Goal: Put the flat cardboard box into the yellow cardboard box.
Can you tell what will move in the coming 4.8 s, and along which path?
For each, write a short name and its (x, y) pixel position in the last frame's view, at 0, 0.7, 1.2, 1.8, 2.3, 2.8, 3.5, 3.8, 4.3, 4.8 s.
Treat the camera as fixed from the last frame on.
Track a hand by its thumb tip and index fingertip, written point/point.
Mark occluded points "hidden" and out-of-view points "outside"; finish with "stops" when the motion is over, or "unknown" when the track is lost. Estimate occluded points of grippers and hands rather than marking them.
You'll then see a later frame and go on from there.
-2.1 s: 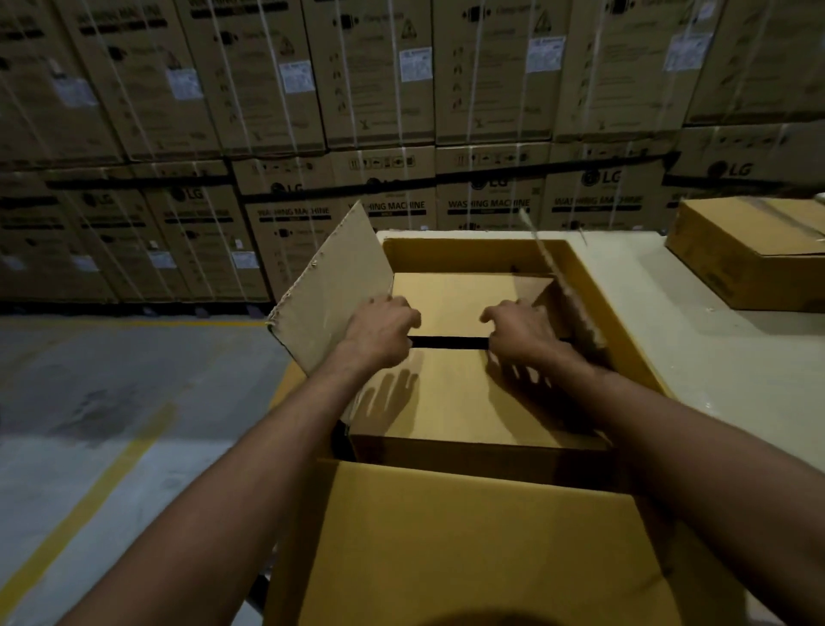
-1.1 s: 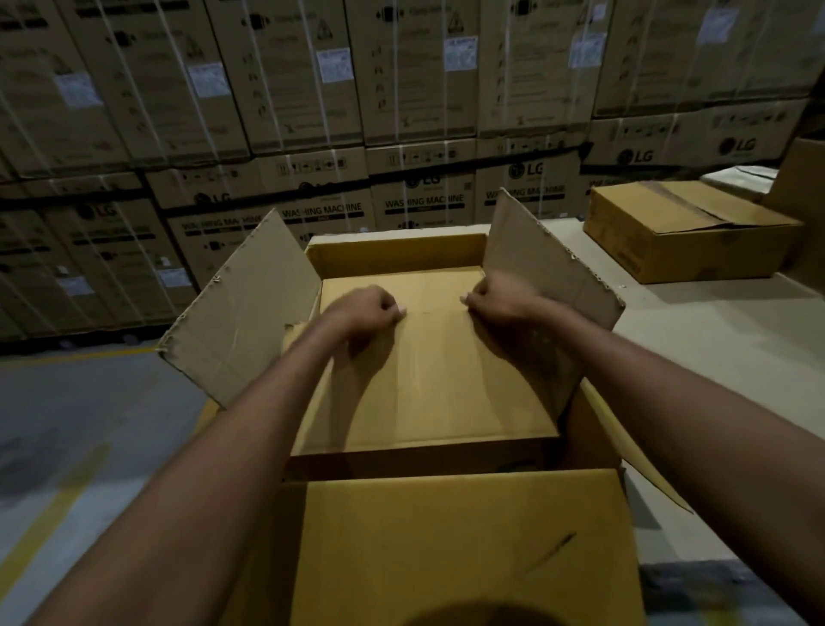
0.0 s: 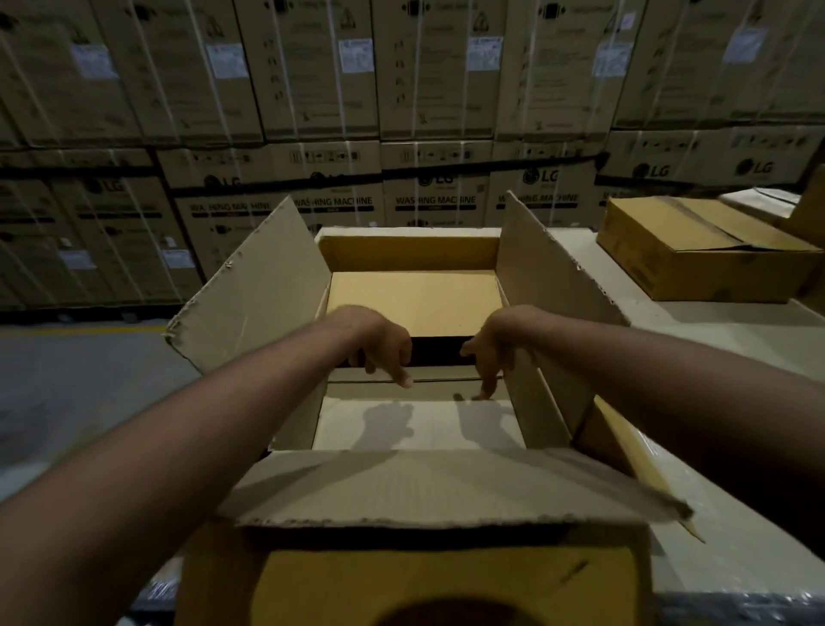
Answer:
flat brown cardboard box: (419, 387) (415, 364) (416, 358) (414, 363) (410, 374) (412, 372) (410, 371) (414, 371) (444, 373) (444, 373)
left hand: (411, 387)/(400, 366) (378, 275)/(369, 250) (353, 275)/(348, 235) (331, 278)/(348, 241) (338, 281)/(346, 241) (346, 282)/(351, 248) (319, 285)/(317, 258) (251, 320)/(266, 289) (419, 291)/(401, 253) (761, 514)/(714, 429)
right hand: (484, 394)/(467, 357) (447, 282)/(446, 271) (460, 265)/(453, 215) (478, 266)/(467, 224) (481, 271)/(473, 232) (475, 280)/(473, 248) (502, 279)/(507, 259) (538, 311)/(549, 284) (549, 289)/(550, 296) (778, 510)/(762, 463)

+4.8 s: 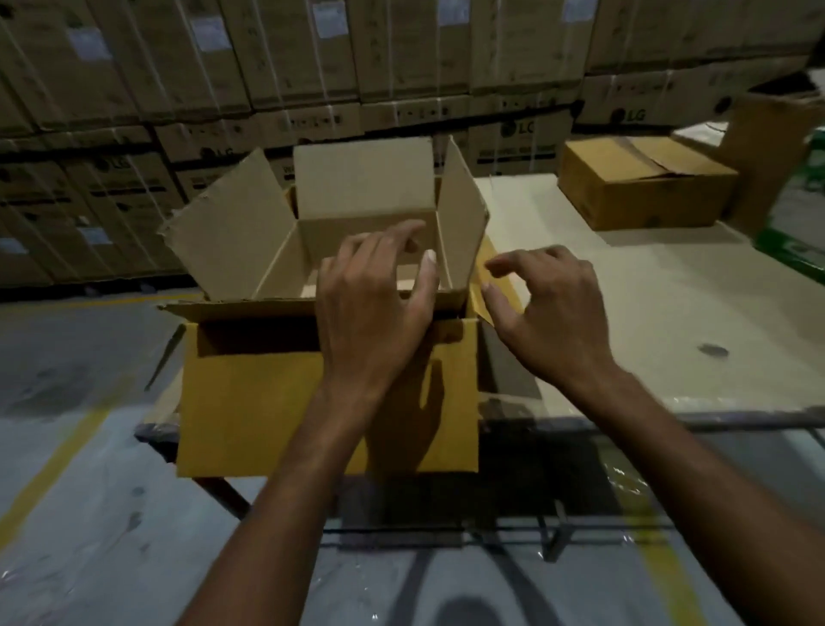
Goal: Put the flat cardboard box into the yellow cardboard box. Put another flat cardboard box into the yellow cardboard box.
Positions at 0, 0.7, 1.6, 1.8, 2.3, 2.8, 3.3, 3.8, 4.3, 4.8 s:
flat taped cardboard box: (644, 179) (644, 179) (644, 179) (644, 179) (644, 179) (644, 179) (644, 179) (638, 195) (645, 219) (687, 150)
left hand: (428, 255)/(416, 221) (714, 439)/(689, 387) outside outside outside (779, 210)/(757, 198) (664, 156)/(647, 156) (622, 182)/(607, 178) (641, 198)/(607, 209) (704, 180)/(657, 165)
right hand: (489, 284)/(492, 265) (744, 464)/(743, 430) outside outside outside (805, 207)/(803, 194) (719, 157)/(724, 158) (696, 175)/(723, 173) (726, 187)/(745, 188) (811, 180)/outside

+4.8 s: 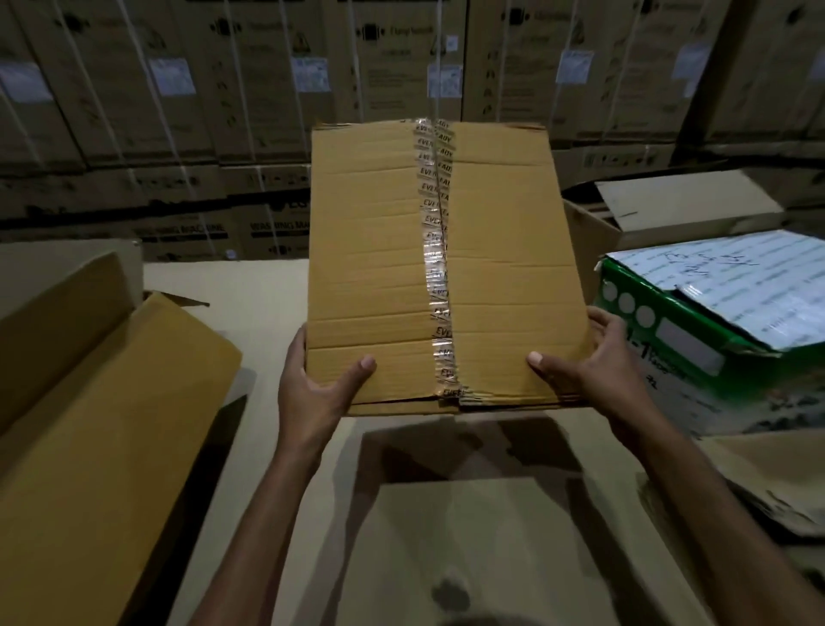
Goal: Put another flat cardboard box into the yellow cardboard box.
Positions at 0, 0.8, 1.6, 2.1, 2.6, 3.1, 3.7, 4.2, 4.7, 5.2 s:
flat taped cardboard box: (442, 271) (412, 321) hidden outside outside outside outside outside outside outside
left hand: (371, 355)/(324, 320) (149, 619)/(69, 445) unknown
right hand: (530, 355)/(588, 307) outside/(735, 426) unknown

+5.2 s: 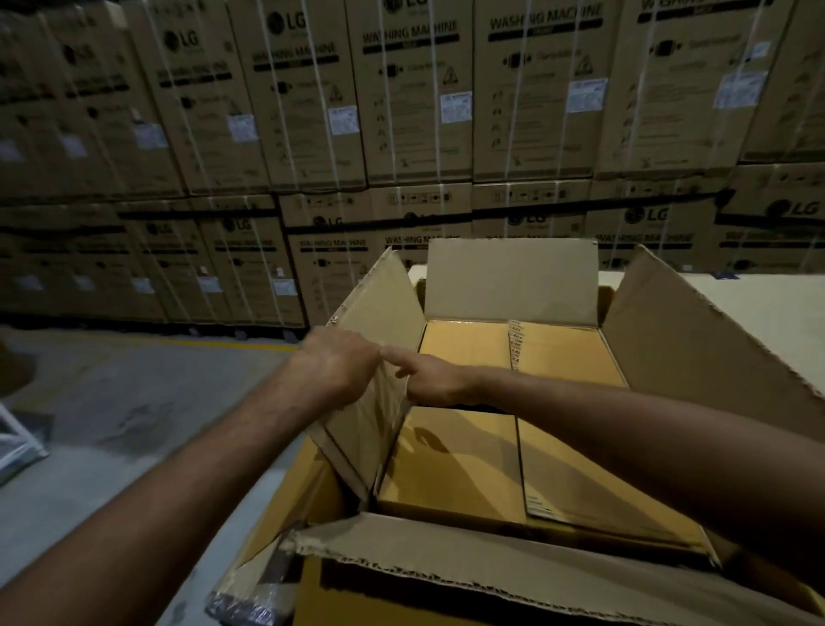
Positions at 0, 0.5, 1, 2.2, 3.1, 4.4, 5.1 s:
flat taped cardboard box: (509, 423) (519, 429) (525, 417) (530, 416) (499, 439) (506, 419) (511, 404)
left hand: (352, 376)/(366, 376) (547, 451)/(539, 463) (762, 440)/(733, 404) (493, 370)/(480, 382) (475, 433)/(474, 409) (421, 339)/(451, 316) (464, 362)/(470, 342)
right hand: (403, 391)/(377, 349) (514, 407)/(515, 400) (684, 336)/(677, 324) (609, 403)/(610, 426) (549, 445)/(551, 405) (562, 350)/(565, 317) (585, 365)/(576, 358)

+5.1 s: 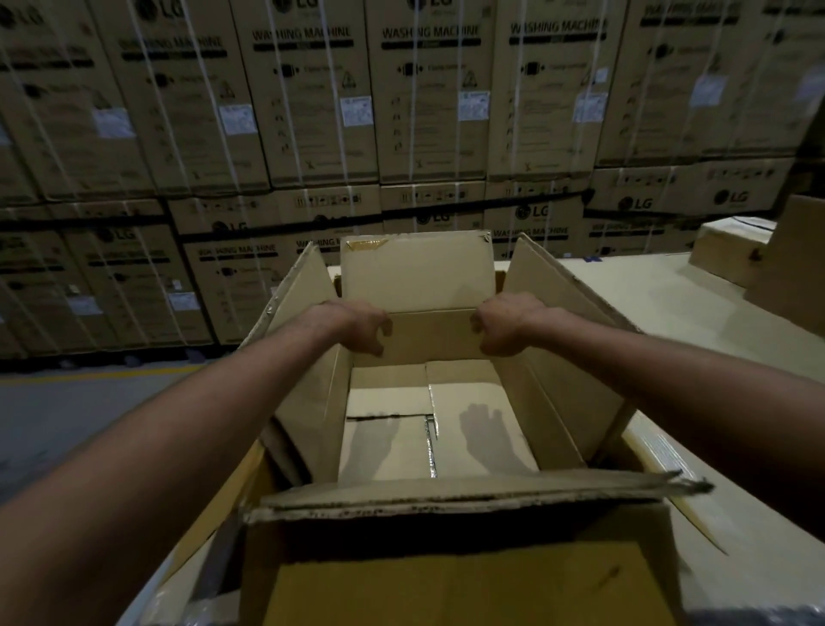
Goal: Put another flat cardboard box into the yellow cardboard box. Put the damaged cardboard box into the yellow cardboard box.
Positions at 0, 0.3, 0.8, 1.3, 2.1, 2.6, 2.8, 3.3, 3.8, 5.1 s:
left hand: (385, 346)/(389, 328) (439, 336)/(423, 335) (762, 463)/(723, 416) outside outside outside outside outside outside outside
right hand: (488, 336)/(481, 332) (492, 351)/(488, 329) (786, 476)/(755, 439) outside outside outside outside outside outside outside

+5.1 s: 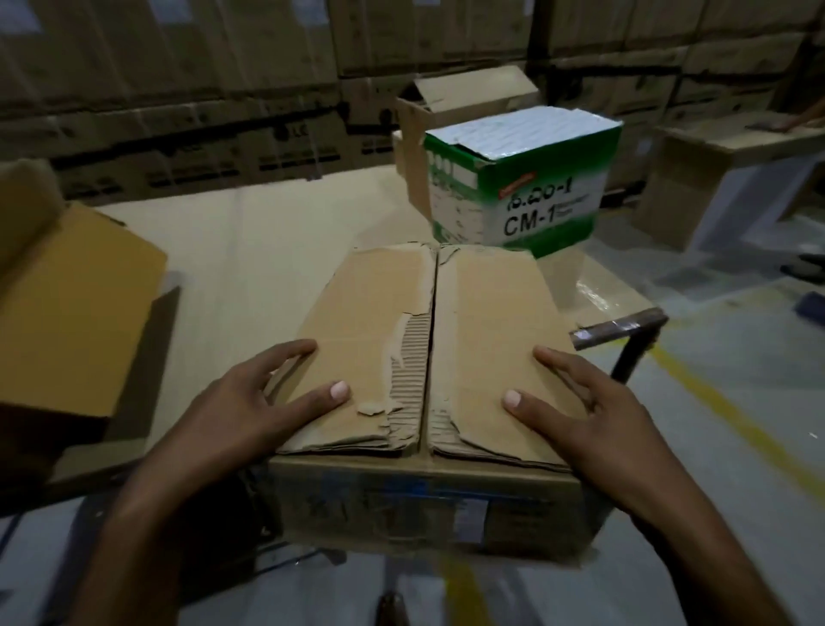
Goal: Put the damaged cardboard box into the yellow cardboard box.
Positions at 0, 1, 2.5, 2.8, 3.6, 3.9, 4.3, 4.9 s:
damaged cardboard box with torn flaps: (432, 387) outside outside outside outside outside outside outside
left hand: (343, 391)/(324, 332) outside outside outside outside outside outside outside
right hand: (512, 395)/(535, 341) outside outside outside outside outside outside outside

